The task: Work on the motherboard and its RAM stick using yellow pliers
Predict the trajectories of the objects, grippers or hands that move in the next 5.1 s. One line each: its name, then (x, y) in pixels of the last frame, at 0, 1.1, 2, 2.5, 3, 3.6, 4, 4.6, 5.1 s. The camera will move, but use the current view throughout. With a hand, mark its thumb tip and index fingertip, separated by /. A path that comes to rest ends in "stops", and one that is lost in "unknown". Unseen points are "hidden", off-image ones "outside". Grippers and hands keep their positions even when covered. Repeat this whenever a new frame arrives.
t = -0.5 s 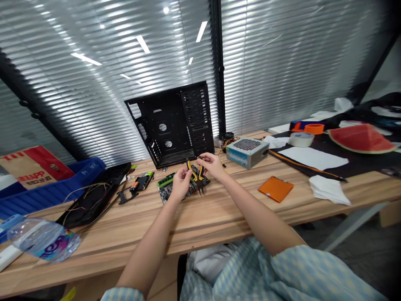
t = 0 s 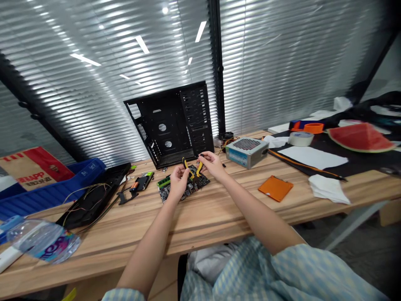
left hand: (190, 168)/(187, 168) (192, 170)/(190, 169) (192, 174)/(191, 172) (192, 174)/(193, 173) (193, 173)/(191, 173) (191, 174)/(190, 173) (191, 174)/(190, 172) (185, 172)/(188, 172) (187, 182)/(192, 180)
right hand: (198, 158)/(199, 156) (196, 159)/(196, 156) (187, 173)/(194, 156) (188, 170)/(195, 158) (192, 164)/(198, 156) (189, 167)/(195, 158) (186, 170)/(195, 158) stops

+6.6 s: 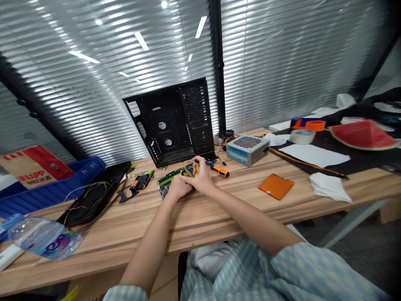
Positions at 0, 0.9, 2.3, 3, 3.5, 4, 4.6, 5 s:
right hand: (182, 177)/(192, 160) (186, 170)/(195, 158) stops

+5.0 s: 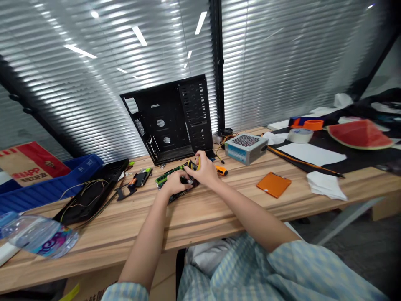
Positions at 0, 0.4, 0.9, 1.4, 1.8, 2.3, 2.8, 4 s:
yellow and black pliers: (195, 166) (197, 164) (199, 162) (200, 159) (201, 158) (203, 157) (202, 157) (199, 162)
right hand: (186, 167)/(195, 156) (187, 167)/(195, 155) (188, 164)/(198, 153) (191, 161)/(201, 151) (192, 160)/(203, 151) (195, 158)/(204, 153) (195, 158)/(203, 154) (192, 163)/(194, 156)

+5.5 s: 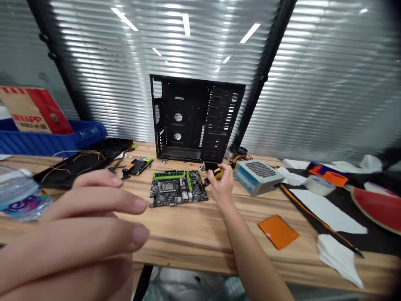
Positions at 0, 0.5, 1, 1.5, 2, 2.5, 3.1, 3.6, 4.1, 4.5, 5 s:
yellow and black pliers: (216, 174) (215, 167) (225, 176) (221, 184) (218, 189) (220, 186) (217, 186) (214, 179) (212, 175) (212, 174) (212, 171)
right hand: (211, 170)/(217, 165) (209, 165)/(216, 159) (218, 178)/(222, 169) (216, 183)/(220, 173) (213, 191)/(215, 179) (213, 188)/(213, 179) (212, 189)/(211, 180) (211, 183)/(210, 167) (211, 180)/(214, 162) (212, 181)/(211, 164) (216, 179)/(216, 163)

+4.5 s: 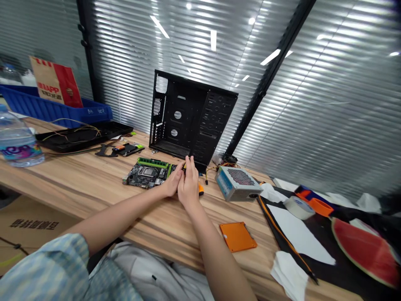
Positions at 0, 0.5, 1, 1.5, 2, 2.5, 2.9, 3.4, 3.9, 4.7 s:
left hand: (180, 171)/(190, 162) (185, 168)/(189, 165) (186, 169)/(187, 165) (186, 168)/(187, 166) (185, 169)/(186, 168) (180, 166)/(184, 162) (175, 159)/(177, 156) (176, 160)/(179, 157) (176, 165)/(181, 159) (184, 174)/(186, 167)
right hand: (182, 172)/(186, 157) (187, 171)/(191, 157) (194, 169)/(198, 157) (188, 169)/(196, 159) (187, 171)/(194, 160) (178, 173)/(182, 163) (171, 177)/(172, 171) (174, 176)/(174, 174) (180, 169)/(179, 172) (190, 168)/(181, 166)

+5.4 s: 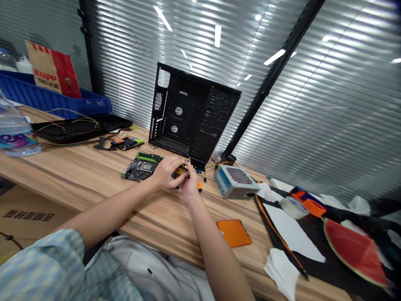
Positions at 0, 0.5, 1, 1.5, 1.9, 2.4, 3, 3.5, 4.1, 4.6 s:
yellow and black pliers: (182, 171) (182, 172) (179, 175) (178, 175) (178, 171) (175, 169) (174, 168) (179, 166) (188, 161) (185, 163)
left hand: (185, 174)/(187, 166) (184, 174)/(187, 167) (182, 176)/(182, 174) (181, 176)/(182, 175) (180, 172)/(185, 169) (180, 162)/(179, 161) (181, 165)/(180, 167) (182, 161)/(184, 162) (183, 163)/(183, 157) (181, 166)/(180, 168)
right hand: (187, 163)/(183, 162) (186, 166)/(182, 163) (182, 166)/(178, 164) (179, 166)/(178, 165) (184, 162)/(175, 165) (182, 162)/(176, 164) (166, 173)/(167, 175) (180, 163)/(181, 171) (185, 163)/(188, 169) (180, 167)/(183, 169)

